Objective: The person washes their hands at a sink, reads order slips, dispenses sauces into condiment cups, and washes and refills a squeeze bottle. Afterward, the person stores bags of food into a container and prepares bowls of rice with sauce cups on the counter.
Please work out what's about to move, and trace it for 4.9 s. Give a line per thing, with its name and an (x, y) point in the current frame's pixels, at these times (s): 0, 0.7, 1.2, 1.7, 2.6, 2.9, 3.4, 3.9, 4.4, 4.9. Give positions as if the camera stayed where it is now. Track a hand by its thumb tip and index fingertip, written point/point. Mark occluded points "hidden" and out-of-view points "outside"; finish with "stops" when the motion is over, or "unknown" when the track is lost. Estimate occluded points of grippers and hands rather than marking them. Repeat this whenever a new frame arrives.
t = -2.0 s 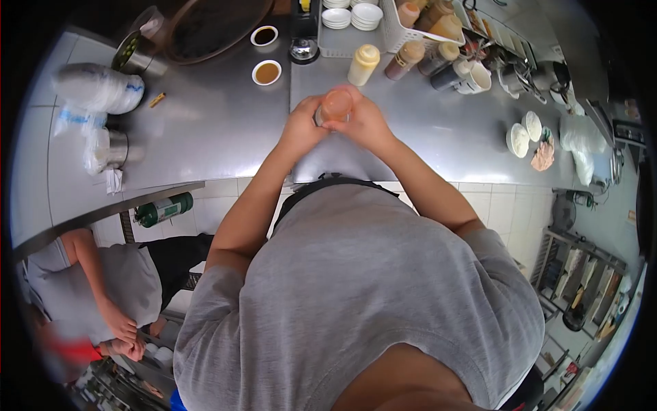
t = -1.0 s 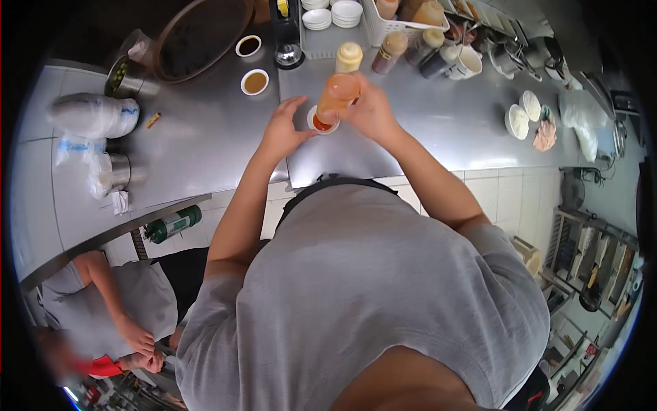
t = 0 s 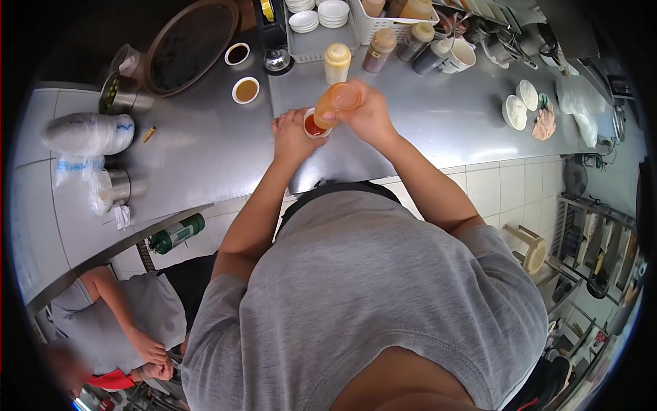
translucent squeeze bottle: (336, 103) (325, 105) (285, 231) (277, 296) (256, 339) (244, 336) (218, 293) (184, 242) (178, 237) (179, 228)
squeeze bottle nozzle cap: hidden (284, 119) (283, 217) (269, 282) (238, 325) (223, 322) (212, 288) (175, 238) (169, 234) (171, 224)
small white cup of red-orange sauce: (316, 124) (264, 126) (258, 127) stops
left hand: (325, 140)/(307, 111) (277, 136)/(252, 116) (302, 240)/(282, 226) (289, 303)/(278, 298) (267, 348)/(264, 336) (253, 343)/(250, 329) (223, 293)/(215, 287) (188, 238)/(182, 238) (181, 230)/(177, 232) (183, 222)/(180, 224)
right hand: (324, 118)/(335, 93) (335, 96)/(336, 89) (298, 219)/(302, 214) (265, 296)/(268, 285) (240, 332)/(241, 327) (225, 329)/(222, 321) (181, 195)/(186, 181) (151, 221)/(152, 209) (139, 221)/(132, 215) (183, 195)/(179, 190)

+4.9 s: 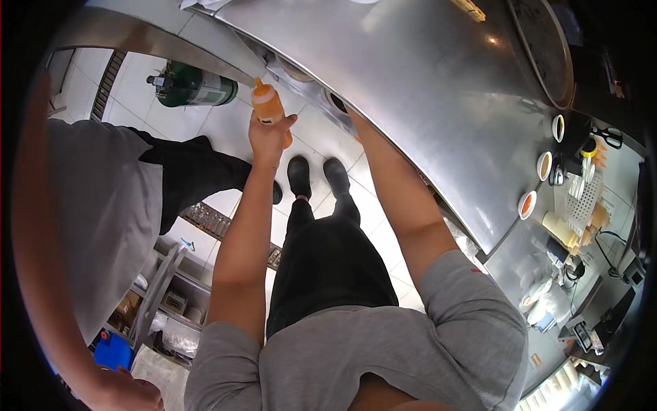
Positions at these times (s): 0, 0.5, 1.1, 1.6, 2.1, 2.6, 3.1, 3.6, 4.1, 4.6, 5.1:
translucent squeeze bottle: (270, 113) (271, 81) (268, 98) (298, 164) (251, 262) (190, 382) (95, 367) hidden hidden hidden hidden
squeeze bottle nozzle cap: (262, 91) (268, 57) (269, 61) (279, 126) (215, 235) (170, 375) (85, 365) hidden hidden hidden hidden
large plastic sauce tub: hidden hidden (292, 103) (323, 122) (269, 174) (190, 323) (84, 318) hidden hidden hidden hidden
round translucent tub lid: hidden hidden (293, 89) (315, 124) (262, 193) (180, 348) (81, 336) hidden hidden hidden hidden
left hand: (295, 115)/(276, 108) (289, 92)/(275, 70) (281, 112)/(272, 80) (313, 176)/(284, 135) (274, 275)/(241, 233) (202, 390)/(180, 373) (98, 370)/(86, 359) unknown
right hand: (348, 88)/(347, 74) (313, 131)/(326, 103) (305, 93)/(300, 89) (329, 137)/(322, 135) (277, 217)/(277, 172) (189, 357)/(182, 337) (83, 348)/(77, 330) unknown

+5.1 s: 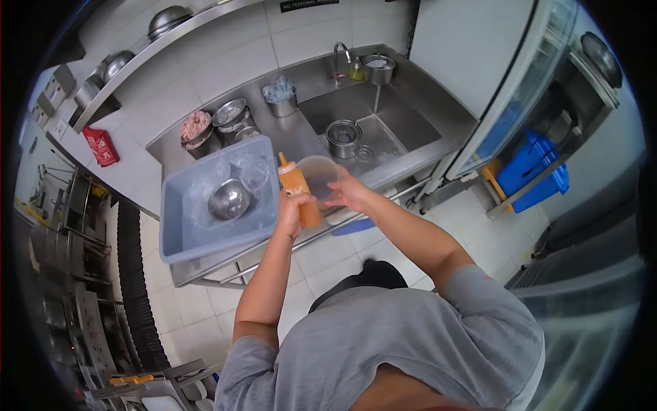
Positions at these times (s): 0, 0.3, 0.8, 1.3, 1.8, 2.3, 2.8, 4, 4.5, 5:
translucent squeeze bottle: (298, 193) (294, 139) (370, 82) (361, 93) (348, 101) (357, 102) (356, 104) (354, 93) (352, 83) (379, 126)
squeeze bottle nozzle cap: (285, 164) (292, 128) (362, 71) (354, 77) (349, 82) (348, 82) (352, 77) hidden hidden hidden
large plastic sauce tub: (320, 187) (303, 162) stops
round translucent tub lid: (318, 179) (297, 145) stops
left hand: (312, 200)/(306, 184) (301, 145)/(287, 138) (371, 83)/(377, 85) (353, 82)/(362, 92) (356, 102)/(343, 102) (361, 97)/(349, 97) (358, 101)/(347, 99) (361, 93)/(351, 91) (345, 99)/(334, 91) (353, 85)/(353, 87)
right hand: (327, 183)/(329, 167) (313, 123)/(315, 110) (371, 61)/(358, 62) (355, 85)/(346, 79) (345, 77)/(342, 80) (348, 77)/(342, 79) (352, 83)/(349, 63) (358, 69)/(355, 73) (351, 83)/(349, 80) (376, 117)/(375, 122)

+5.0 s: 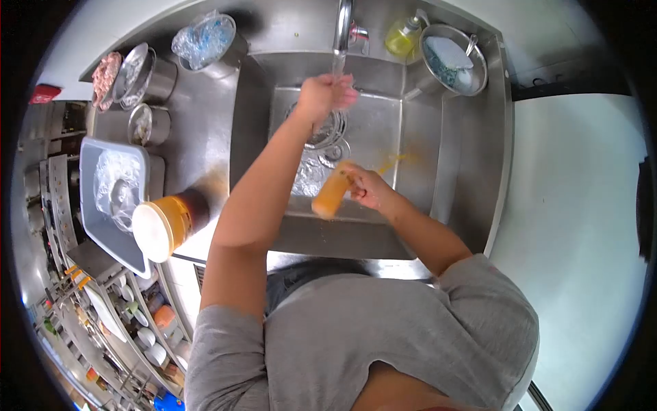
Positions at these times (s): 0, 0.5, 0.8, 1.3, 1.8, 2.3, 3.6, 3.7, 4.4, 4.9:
translucent squeeze bottle: (335, 191) (337, 155) (334, 99) (335, 96) (259, 103) (270, 107) (381, 131) (378, 139) (178, 151) (171, 150)
left hand: (344, 84)/(349, 83) (310, 111)/(311, 112) (296, 157)/(298, 154) (309, 181)/(311, 176) (259, 96)/(232, 91) (274, 103)/(240, 85) (256, 262)/(250, 242) (248, 270)/(243, 251) (150, 277)/(142, 271) (181, 266)/(165, 243)
right hand: (345, 171)/(340, 174) (340, 127)/(330, 131) (326, 101)/(338, 74) (333, 104)/(348, 81) (339, 96)/(329, 100) (307, 98)/(285, 108) (396, 143)/(373, 138) (391, 147)/(362, 143) (168, 163)/(173, 137) (167, 168)/(191, 143)

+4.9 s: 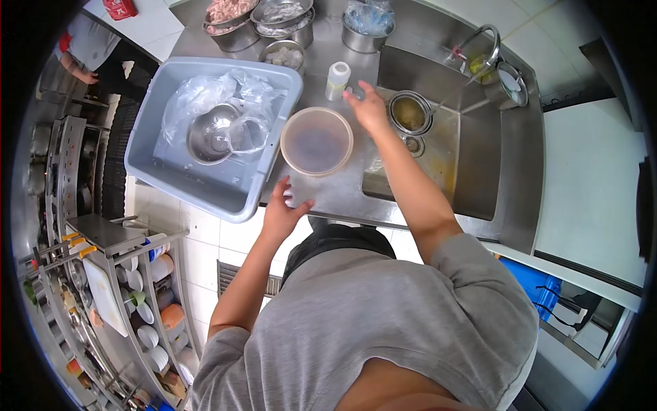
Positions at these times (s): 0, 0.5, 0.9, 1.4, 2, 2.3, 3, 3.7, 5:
large plastic sauce tub: (316, 142) (315, 145) (319, 146) (323, 140) (325, 135) (324, 147) (327, 140) (385, 98) (396, 73)
round translucent tub lid: (316, 141) (317, 139) (317, 143) (322, 132) (329, 126) (328, 136) (368, 117) hidden (313, 114)
left hand: (309, 204)/(287, 177) (335, 173)/(287, 133) (338, 174)/(300, 142) (337, 171)/(295, 135) (342, 174)/(302, 139) (339, 175)/(298, 140) (335, 178)/(310, 131) (404, 133)/(356, 99) (400, 81)/(370, 73)
right hand: (340, 91)/(357, 85) (296, 171)/(280, 128) (297, 172)/(287, 157) (314, 192)/(274, 147) (341, 187)/(295, 178) (344, 160)/(299, 152) (356, 134)/(361, 109) (419, 58)/(395, 62) (390, 21)/(392, 40)

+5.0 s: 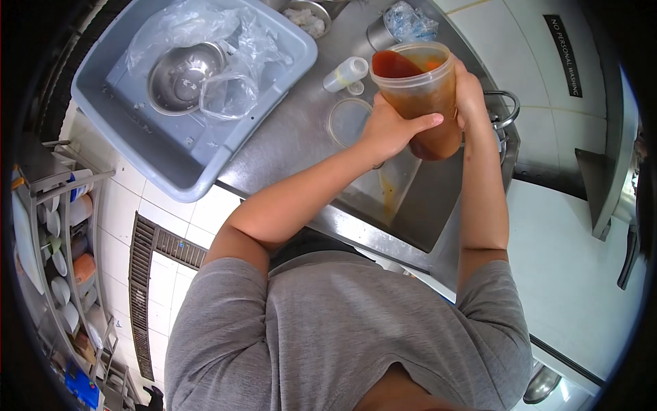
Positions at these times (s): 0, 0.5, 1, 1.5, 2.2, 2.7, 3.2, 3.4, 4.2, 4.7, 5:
large plastic sauce tub: (421, 101) (425, 98) (433, 95) (435, 93) (438, 92) (430, 95) (408, 97) (375, 109) (301, 140) stops
round translucent tub lid: (350, 122) (350, 122) (350, 122) (350, 122) (350, 122) (350, 122) (350, 122) (364, 122) (408, 124) (339, 142) (337, 135)
left hand: (437, 121)/(400, 89) (442, 117)/(408, 84) (450, 115)/(414, 81) (455, 113)/(425, 80) (459, 113)/(420, 82) (448, 120)/(411, 82) (412, 134)/(376, 82) (373, 156)/(354, 94) (253, 197)/(254, 168) (347, 166)/(340, 110) (342, 165)/(341, 112)
right hand: (454, 55)/(436, 68) (457, 49)/(440, 63) (465, 44)/(447, 58) (468, 41)/(450, 56) (470, 42)/(457, 52) (467, 51)/(447, 60) (445, 85)/(428, 78) (407, 109)/(390, 100) (396, 130)/(397, 121) (371, 100)/(379, 85) (364, 89)/(364, 83)

